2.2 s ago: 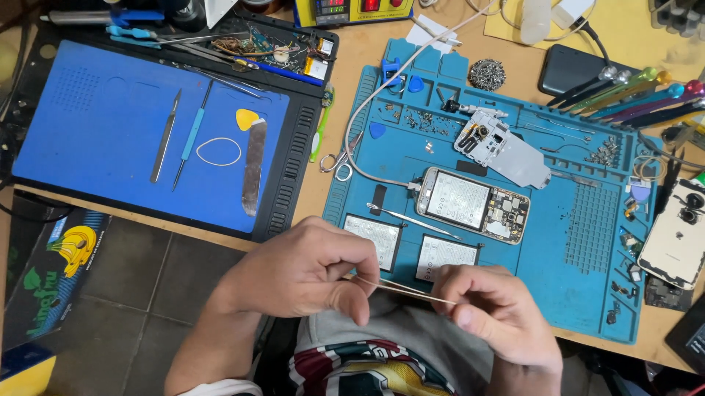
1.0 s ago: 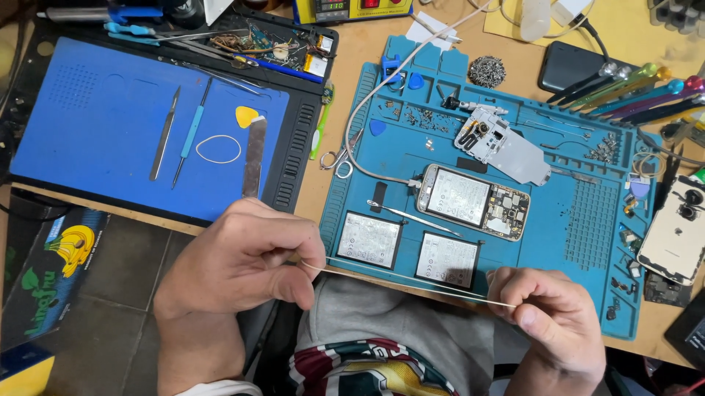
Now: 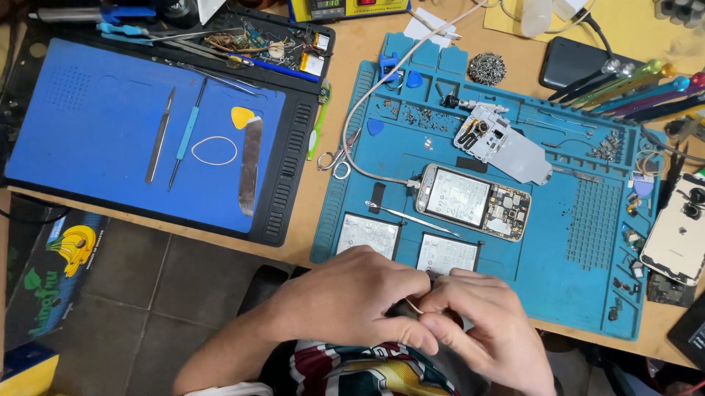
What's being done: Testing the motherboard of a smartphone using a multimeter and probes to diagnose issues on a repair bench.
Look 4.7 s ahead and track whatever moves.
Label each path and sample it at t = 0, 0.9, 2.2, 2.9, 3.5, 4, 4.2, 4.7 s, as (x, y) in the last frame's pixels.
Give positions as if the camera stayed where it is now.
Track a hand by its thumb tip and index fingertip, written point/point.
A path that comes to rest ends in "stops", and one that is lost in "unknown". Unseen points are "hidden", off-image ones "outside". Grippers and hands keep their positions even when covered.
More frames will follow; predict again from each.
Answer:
thin pale rubber band: (414, 306) (423, 304) (427, 324) (416, 379) (462, 334) (428, 363) (396, 351) (441, 335)
left hand: (432, 348)/(391, 307) (319, 303)/(301, 308) (348, 321)/(319, 325) outside/(360, 391) (385, 302)/(342, 297) outside (352, 394)/(310, 388) (367, 277)/(345, 282)
right hand: (422, 319)/(429, 324) (530, 340)/(542, 347) (537, 360)/(540, 371) (430, 373)/(418, 374) (539, 395)/outside (435, 373)/(421, 361) (450, 352)/(449, 353) outside

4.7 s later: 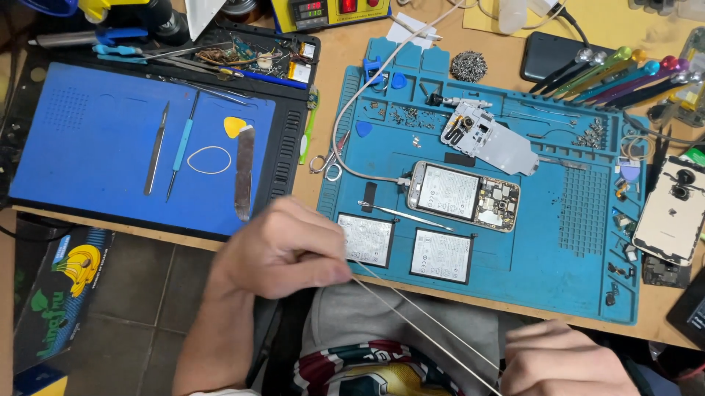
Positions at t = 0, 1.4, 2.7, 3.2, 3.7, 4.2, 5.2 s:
thin pale rubber band: (427, 323) (431, 347) (423, 332) (466, 323) (438, 345) (455, 329) (445, 329)
left hand: (353, 271)/(333, 278) (433, 395)/(405, 343) (392, 367)/(350, 348) (412, 272)/(384, 277) (433, 386)/(399, 365) (410, 285)/(398, 296) (396, 270)/(361, 276)
right hand: outside (439, 360)/(444, 355) (461, 348)/(471, 347) (517, 393)/outside (440, 350)/(440, 337) outside outside

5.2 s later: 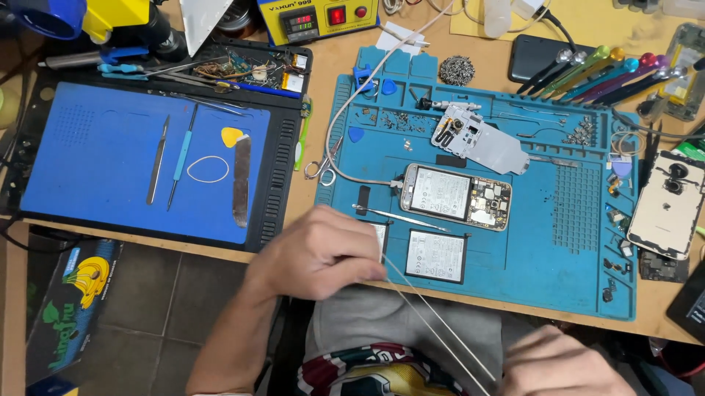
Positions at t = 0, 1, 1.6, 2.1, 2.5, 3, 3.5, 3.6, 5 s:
thin pale rubber band: (441, 329) (418, 331) (273, 197) (208, 204) stops
grey phone midframe plate: (480, 140) (480, 140) (480, 140) (480, 140) (480, 140) (480, 140) (480, 140) (470, 143) (600, 192)
left hand: (389, 271)/(356, 278) (344, 301)/(326, 304) (271, 207)/(276, 216) (228, 217)/(223, 215) (433, 257)/(423, 256) (419, 248)/(409, 209) (424, 243)/(424, 231) (419, 241)/(421, 229) (403, 239)/(403, 232)
right hand: outside (486, 383)/(480, 384) (509, 292)/(505, 267) (527, 266)/(524, 263) (500, 260)/(506, 263) (498, 277)/(582, 229) (498, 199)/(507, 162) (478, 176)/(495, 132) (585, 212)/(610, 187)

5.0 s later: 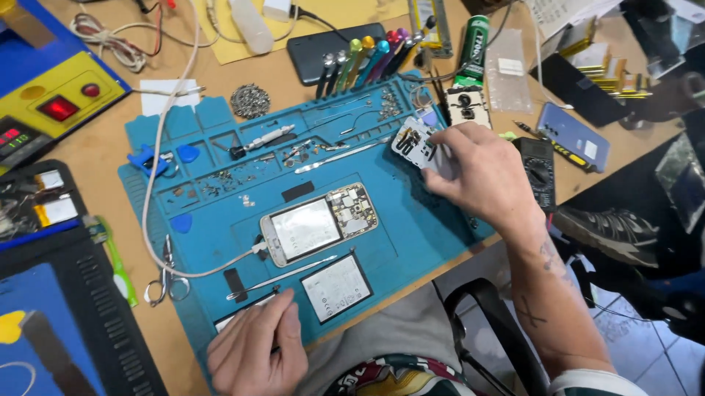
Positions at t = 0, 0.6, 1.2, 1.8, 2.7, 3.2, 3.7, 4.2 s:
grey phone midframe plate: (427, 148) (270, 170) (257, 180) stops
left hand: (294, 307)/(292, 294) (297, 304)/(294, 292) (275, 315)/(277, 306) (249, 314)/(244, 289) (299, 272)/(292, 277) (284, 269)/(289, 291) (176, 336)/(176, 342) (247, 331)/(195, 313)
right hand: (426, 172)/(431, 142) (292, 184)/(270, 158) (376, 216)/(369, 188) (570, 209)/(601, 172) (526, 188)/(542, 185) (402, 272)/(403, 262) (321, 309)/(320, 304) (317, 318)/(303, 259)

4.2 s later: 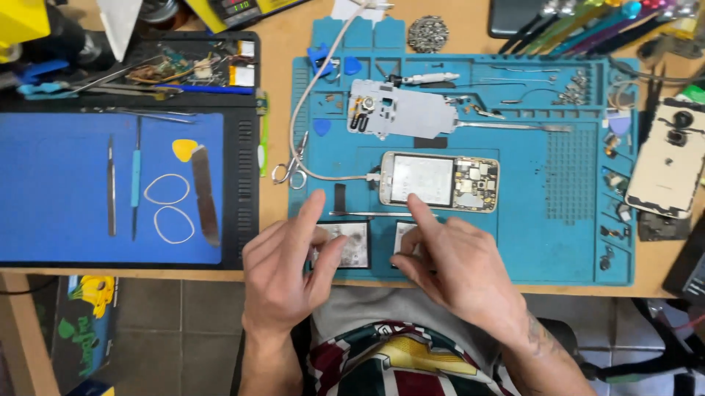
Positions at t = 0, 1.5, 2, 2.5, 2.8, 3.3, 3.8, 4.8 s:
red multimeter probe: hidden hidden (410, 369) (429, 357) (356, 299) (439, 193) (461, 152) (446, 173)
black multimeter probe: hidden hidden outside (590, 361) (567, 262) (534, 213) (531, 219) (536, 212)
left hand: (343, 233)/(314, 194) (425, 329)/(430, 319) (417, 352)/(441, 355) (417, 370)/(417, 345) (367, 264)/(365, 275) (477, 192)/(467, 184) (492, 149)/(478, 147) (470, 174)/(467, 164)
right hand: (397, 257)/(416, 197) (446, 285)/(441, 279) (486, 393)/(478, 384) (577, 366)/(534, 355) (561, 268)/(552, 241) (544, 214)/(513, 203) (518, 218)/(510, 209) (518, 201)/(518, 195)

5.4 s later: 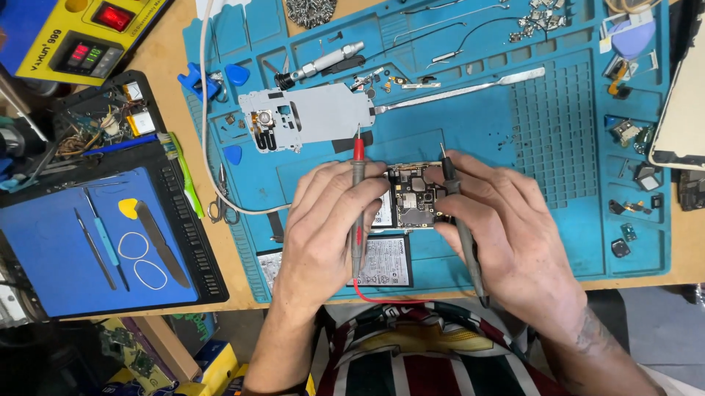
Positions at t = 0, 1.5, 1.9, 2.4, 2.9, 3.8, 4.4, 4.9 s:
opened smartphone with exposed motherboard: (383, 197) (397, 202) (399, 203) (400, 202) (410, 210) (414, 214) (391, 203) (386, 200)
red multimeter probe: (358, 204) (399, 193) (409, 196) (406, 195) (416, 198) (417, 194) (387, 182) (384, 176)
left hand: (377, 204)/(385, 186) (411, 170)/(416, 173) (419, 175)/(424, 177) (413, 172)/(421, 174) (424, 175)/(427, 176) (418, 171)/(423, 176) (397, 166)/(405, 164) (395, 163)/(404, 158)
right hand: (437, 224)/(446, 206) (458, 214)/(445, 204) (462, 211)/(444, 203) (467, 212)/(444, 202) (465, 213)/(444, 201) (465, 214)/(446, 201) (470, 213)/(451, 204) (458, 218)/(452, 204)

